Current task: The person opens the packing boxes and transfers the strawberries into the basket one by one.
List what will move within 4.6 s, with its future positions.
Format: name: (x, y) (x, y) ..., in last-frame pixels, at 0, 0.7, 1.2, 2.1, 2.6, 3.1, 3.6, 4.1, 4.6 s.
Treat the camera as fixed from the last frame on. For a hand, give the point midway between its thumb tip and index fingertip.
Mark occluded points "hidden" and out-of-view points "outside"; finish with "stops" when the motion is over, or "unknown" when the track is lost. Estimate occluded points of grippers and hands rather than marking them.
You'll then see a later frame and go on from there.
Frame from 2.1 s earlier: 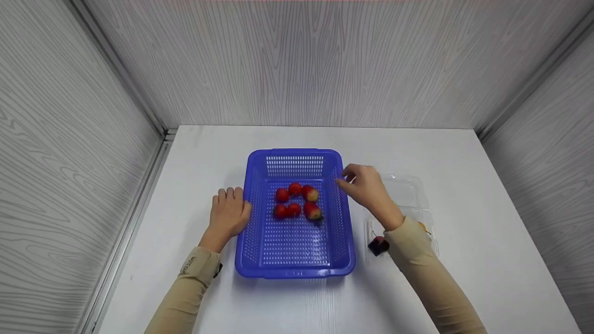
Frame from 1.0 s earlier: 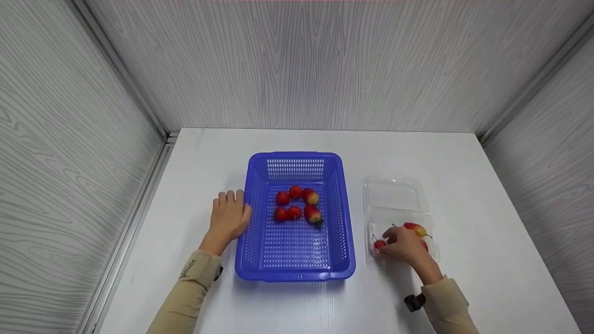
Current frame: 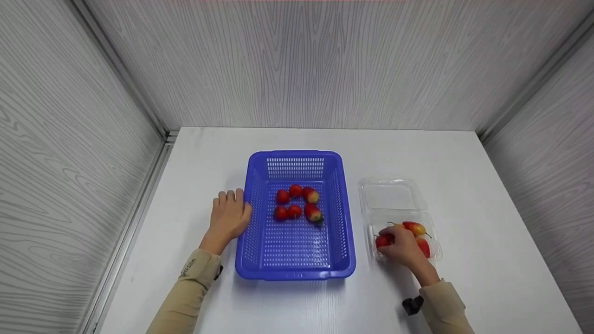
small round red strawberry: (383, 241) (382, 228) (365, 218) (299, 215) (284, 226) (280, 228) (280, 229) (280, 229) (284, 231)
right hand: (374, 237) (374, 223) (357, 212) (291, 212) (280, 225) (277, 224) (279, 225) (277, 222) (279, 218)

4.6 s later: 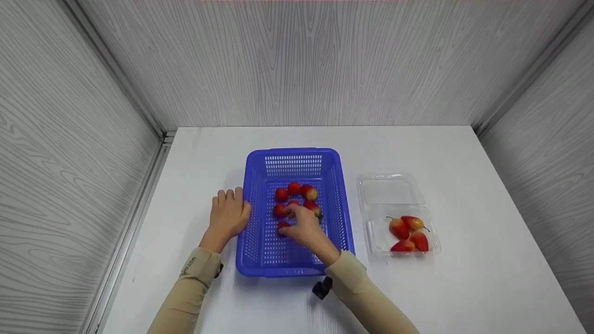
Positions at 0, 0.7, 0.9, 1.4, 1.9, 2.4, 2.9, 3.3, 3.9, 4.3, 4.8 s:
red and yellow strawberry: (399, 229) (399, 229) (399, 229) (394, 225) (391, 225) (392, 223) (388, 212) (373, 206) (331, 207) (311, 215) (300, 223)
right hand: (278, 216) (352, 186) (378, 192) (391, 216) (387, 221) (386, 218) (382, 208) (365, 202) (325, 205) (305, 215) (299, 220)

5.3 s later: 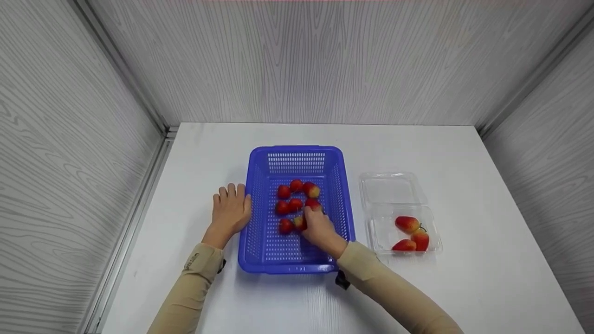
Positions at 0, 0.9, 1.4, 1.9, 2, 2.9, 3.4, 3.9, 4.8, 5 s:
red and yellow strawberry: (407, 224) (407, 224) (407, 224) (407, 224) (407, 224) (403, 219) (397, 224) (394, 224) stops
right hand: (297, 215) (304, 214) (300, 210) (333, 209) (344, 207) (398, 217) (388, 224) stops

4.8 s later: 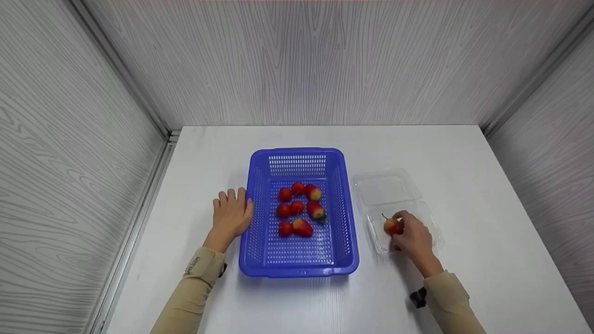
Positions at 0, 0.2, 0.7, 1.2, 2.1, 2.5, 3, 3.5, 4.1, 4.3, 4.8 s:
red and yellow strawberry: (394, 226) (393, 226) (395, 222) (382, 208) (324, 212) (319, 220) (316, 224) stops
right hand: (391, 223) (389, 222) (384, 215) (375, 203) (321, 208) (316, 217) (314, 220) (314, 219) (324, 196) (350, 185) (414, 205)

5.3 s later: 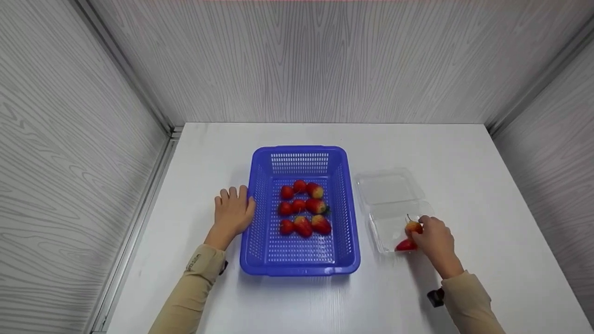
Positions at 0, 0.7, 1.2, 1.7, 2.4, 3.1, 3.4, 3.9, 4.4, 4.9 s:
red and yellow strawberry: (414, 229) (408, 225) (412, 219) (400, 213) (340, 215) (293, 236) (286, 243) (286, 248) stops
right hand: (411, 223) (404, 220) (407, 214) (395, 208) (335, 211) (290, 231) (287, 238) (285, 240) (280, 240) (288, 223)

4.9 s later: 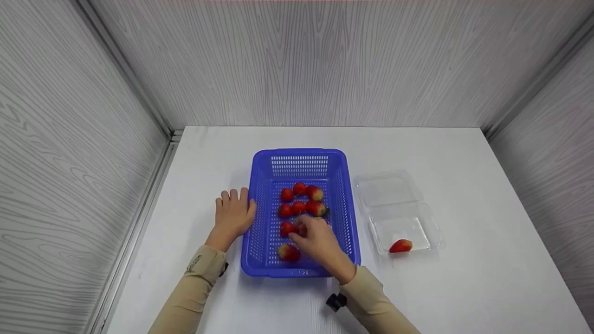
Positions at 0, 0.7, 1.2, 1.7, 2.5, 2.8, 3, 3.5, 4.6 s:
red and yellow strawberry: (401, 246) (401, 246) (399, 246) (395, 239) (398, 233) (398, 227) (396, 223) (391, 210) (330, 217)
right hand: (289, 225) (374, 202) (395, 239) (393, 235) (392, 229) (395, 224) (393, 221) (388, 206) (325, 214)

